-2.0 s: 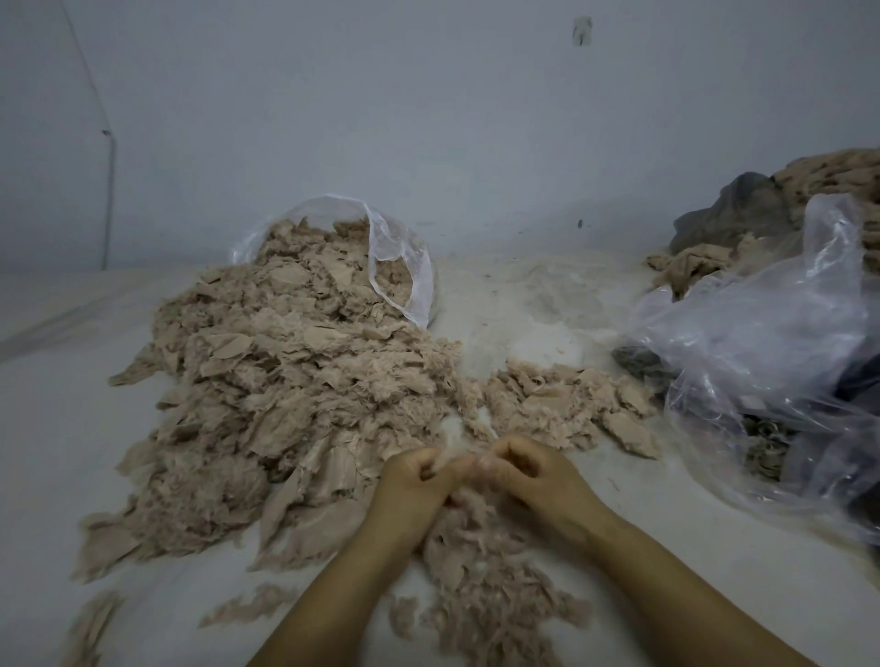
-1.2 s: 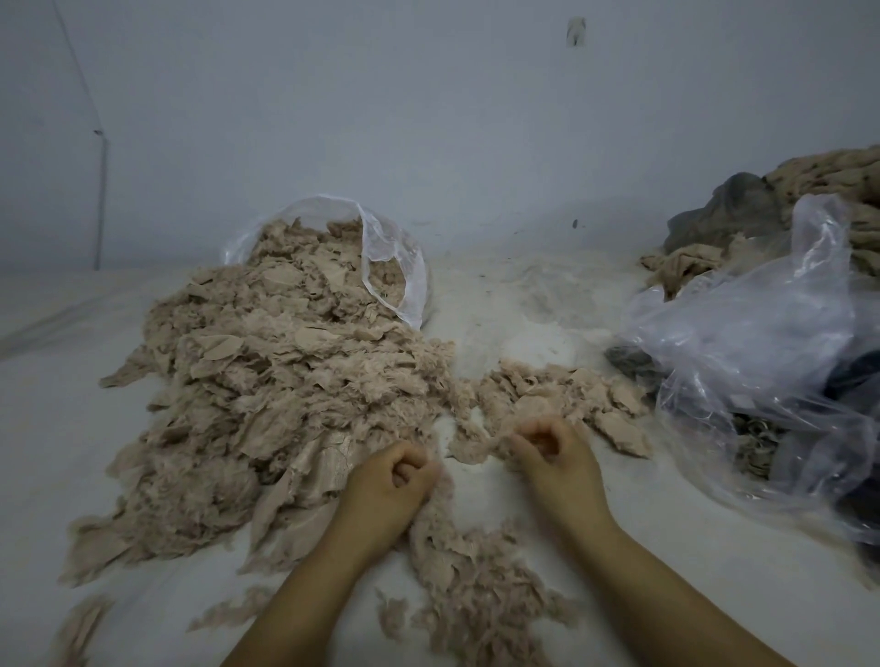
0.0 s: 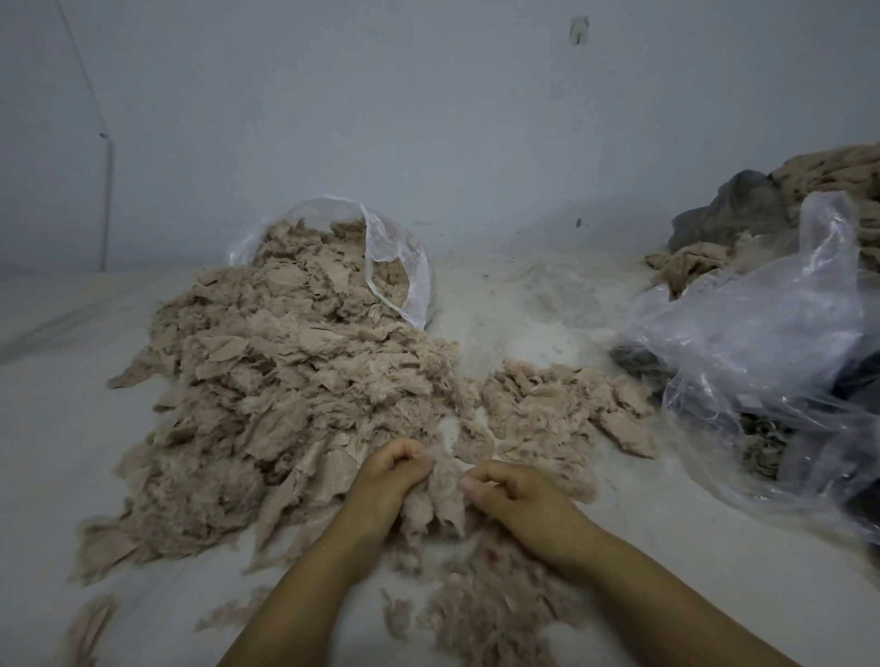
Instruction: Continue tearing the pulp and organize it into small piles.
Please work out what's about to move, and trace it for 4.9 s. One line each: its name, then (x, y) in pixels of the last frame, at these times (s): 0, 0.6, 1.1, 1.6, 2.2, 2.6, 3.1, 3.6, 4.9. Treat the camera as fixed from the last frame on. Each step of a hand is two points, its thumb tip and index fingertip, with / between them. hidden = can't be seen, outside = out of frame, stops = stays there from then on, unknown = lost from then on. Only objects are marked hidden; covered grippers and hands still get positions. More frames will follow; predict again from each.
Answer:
ragged beige pulp clump: (440, 498) (452, 511) (449, 506) (461, 482) (451, 495) (464, 483) (460, 464) (457, 468) (479, 460)
left hand: (433, 456)/(430, 469) (460, 466)/(458, 465) (457, 459)/(463, 440) (432, 450)/(420, 437) (464, 454)/(461, 461) (481, 472)/(470, 485) (448, 449)/(461, 459) (450, 442)/(459, 460) (469, 449)/(467, 470)
right hand: (458, 478)/(456, 497) (450, 482)/(462, 469) (443, 491)/(459, 494) (464, 469)/(483, 477) (475, 473)/(464, 466) (472, 461)/(473, 460) (480, 442)/(490, 500) (457, 466)/(456, 518) (490, 435)/(494, 452)

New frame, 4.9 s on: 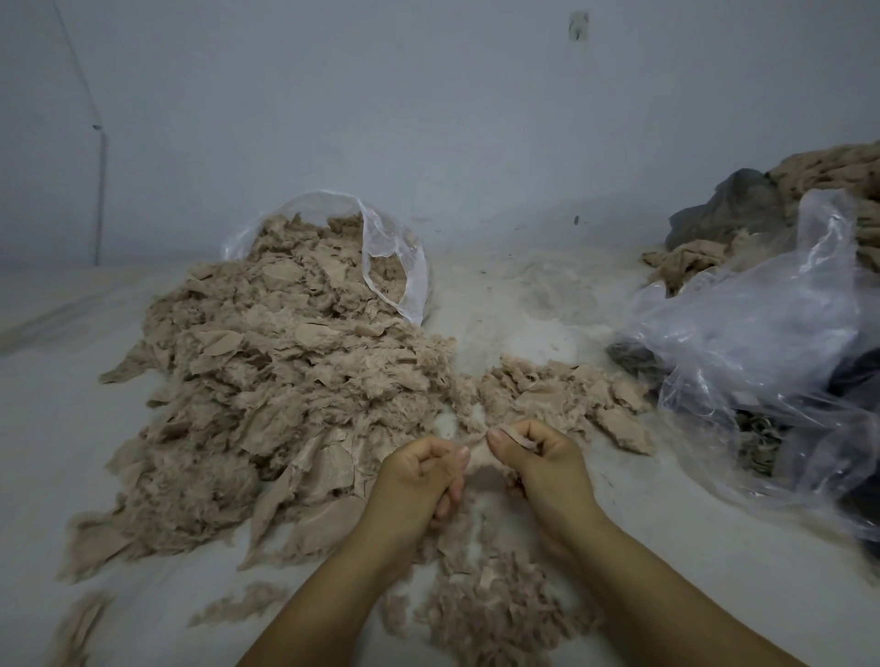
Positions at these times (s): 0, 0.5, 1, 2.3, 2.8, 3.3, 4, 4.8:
ragged beige pulp clump: (476, 457) (453, 504) (464, 485) (450, 451) hidden hidden hidden hidden
left hand: (466, 445)/(463, 466) (471, 476)/(456, 493) (473, 493)/(462, 495) (394, 432)/(414, 441) (446, 466)/(453, 467) (433, 474)/(432, 472) (434, 443)/(444, 460) (419, 449)/(433, 441)
right hand: (487, 431)/(491, 448) (524, 431)/(536, 425) (460, 472)/(469, 486) (493, 438)/(498, 458) (540, 439)/(536, 418) (470, 421)/(484, 423) (502, 418)/(510, 423) (523, 423)/(505, 395)

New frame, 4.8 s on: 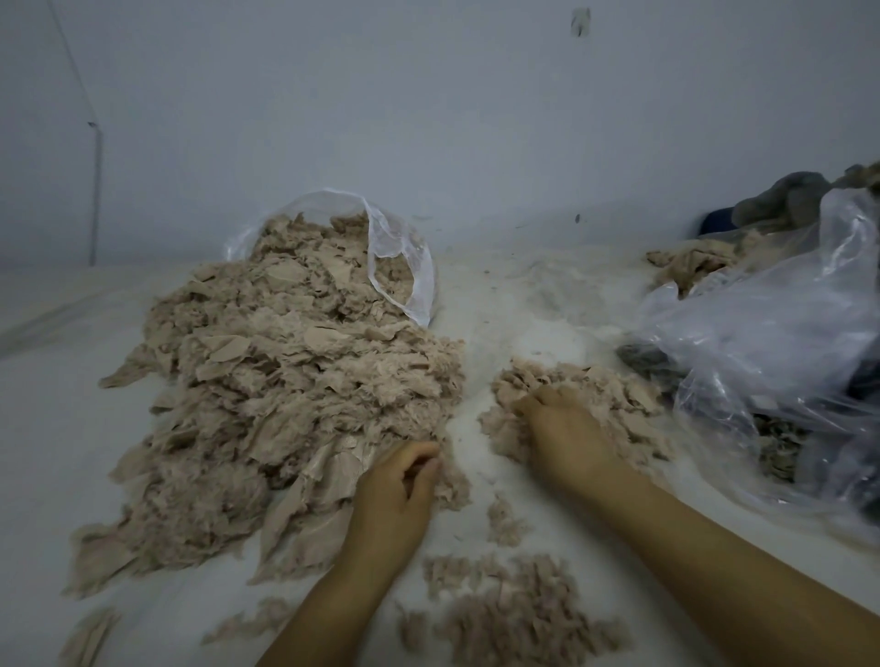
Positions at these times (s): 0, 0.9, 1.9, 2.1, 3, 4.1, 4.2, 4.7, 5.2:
flat beige pulp piece: hidden (444, 485) (462, 499) (465, 496) (480, 475) (475, 500) (468, 500) (465, 490) (474, 487)
left hand: (433, 457)/(448, 449) (425, 479)/(442, 444) (448, 460)/(451, 483) (450, 459)/(462, 482) (451, 478)/(471, 442) (473, 476)/(469, 450) (456, 466)/(463, 454) (457, 462)/(464, 472) (439, 445)/(457, 479)
right hand: (538, 428)/(518, 400) (450, 490)/(467, 496) (464, 483)/(473, 482) (459, 483)/(475, 491) (475, 470)/(474, 457) (471, 444)/(487, 506) (463, 451)/(463, 486) (473, 441)/(476, 480) (470, 465)/(470, 469)

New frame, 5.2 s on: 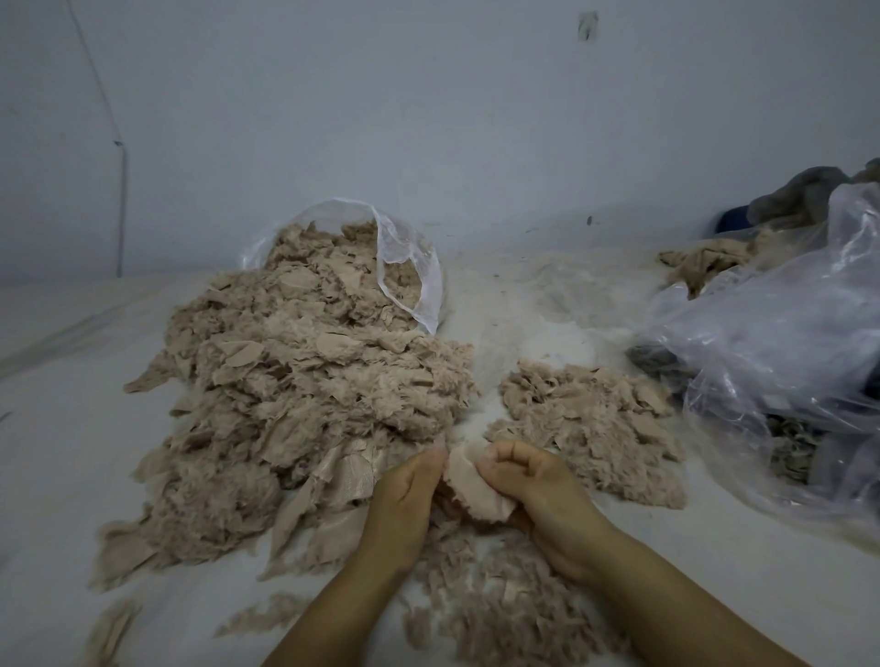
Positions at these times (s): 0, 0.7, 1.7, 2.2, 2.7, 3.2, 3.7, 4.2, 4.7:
flat beige pulp piece: (477, 485) (543, 442) hidden hidden hidden hidden hidden hidden hidden
layered beige pulp piece: hidden (461, 486) (466, 484) (468, 477) (466, 487) (480, 488) (484, 495) (477, 519) (480, 491)
left hand: (442, 444)/(462, 478) (451, 460)/(455, 453) (424, 438)/(430, 432) (459, 450)/(466, 471) (460, 461)/(447, 443) (475, 472)/(457, 449) (495, 482)/(477, 454) (467, 458)/(476, 476) (448, 451)/(447, 478)
right hand: (473, 464)/(474, 467) (441, 505)/(465, 500) (475, 459)/(471, 456) (476, 465)/(479, 459) (468, 474)/(465, 468) (483, 439)/(469, 461) (470, 470)/(479, 440) (453, 496)/(463, 451) (473, 465)/(487, 429)

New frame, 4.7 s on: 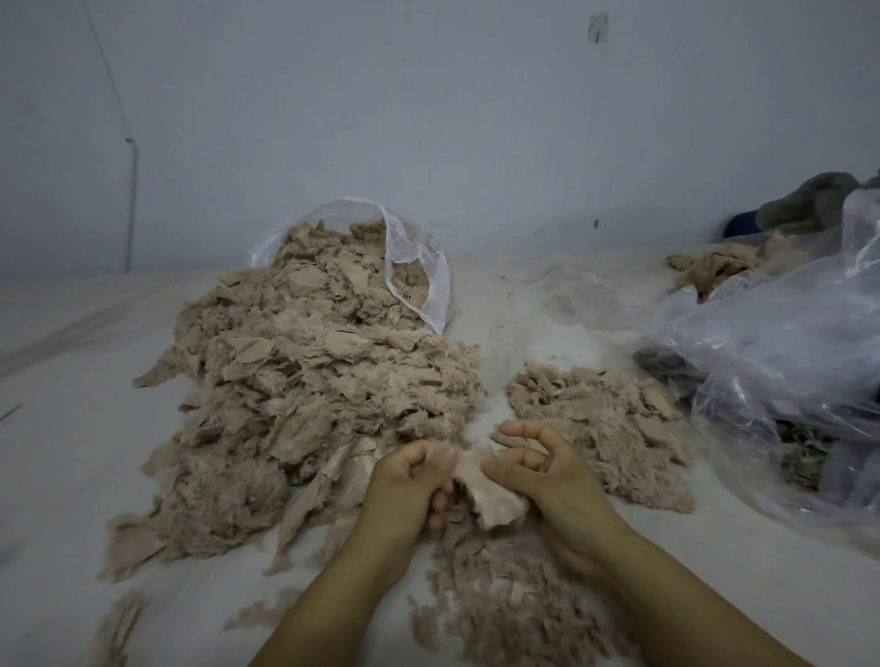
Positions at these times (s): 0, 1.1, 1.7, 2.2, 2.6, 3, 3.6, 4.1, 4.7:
layered beige pulp piece: (488, 492) (476, 489) (479, 492) (483, 484) (541, 455) (553, 444) hidden hidden hidden
flat beige pulp piece: hidden hidden hidden hidden (458, 490) (467, 494) (462, 496) (480, 504) (483, 499)
left hand: (456, 451)/(455, 479) (458, 462)/(467, 480) (479, 466)/(479, 472) (464, 460)/(471, 483) (428, 433)/(436, 461) (445, 451)/(439, 453) (451, 465)/(453, 472) (483, 480)/(479, 464) (484, 471)/(477, 468)
right hand: (482, 467)/(495, 431) (483, 465)/(491, 469) (474, 478)/(471, 480) (487, 458)/(486, 473) (546, 426)/(560, 405) (469, 488)/(483, 498) (483, 513)/(485, 511) (475, 477)/(475, 495) (475, 482)/(471, 491)

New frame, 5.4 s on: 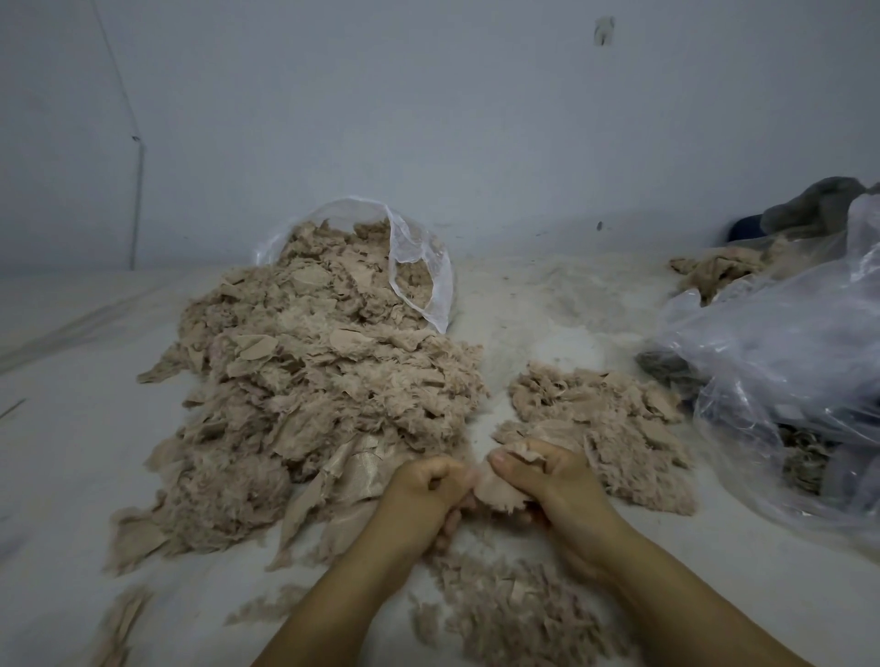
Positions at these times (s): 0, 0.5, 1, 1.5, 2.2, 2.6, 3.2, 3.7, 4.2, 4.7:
flat beige pulp piece: (500, 483) (555, 459) hidden hidden hidden hidden hidden hidden hidden hidden
rounded beige pulp flake: hidden (459, 480) (470, 465) (458, 464) (467, 467) (471, 505) (498, 481) (490, 465) (481, 472) (534, 451)
left hand: (476, 460)/(474, 494) (456, 489)/(451, 490) (479, 466)/(485, 452) (428, 449)/(450, 461) (451, 446)/(459, 442) (469, 462)/(478, 434) (440, 452)/(449, 475) (475, 460)/(471, 470) (429, 438)/(433, 431) (451, 490)/(463, 474)
right hand: (489, 454)/(490, 468) (476, 487)/(475, 471) (476, 476)/(478, 488) (483, 456)/(486, 480) (480, 464)/(490, 491) (479, 494)/(482, 490) (505, 452)/(519, 435) (490, 456)/(494, 435) (495, 474)/(478, 463) (524, 456)/(511, 438)

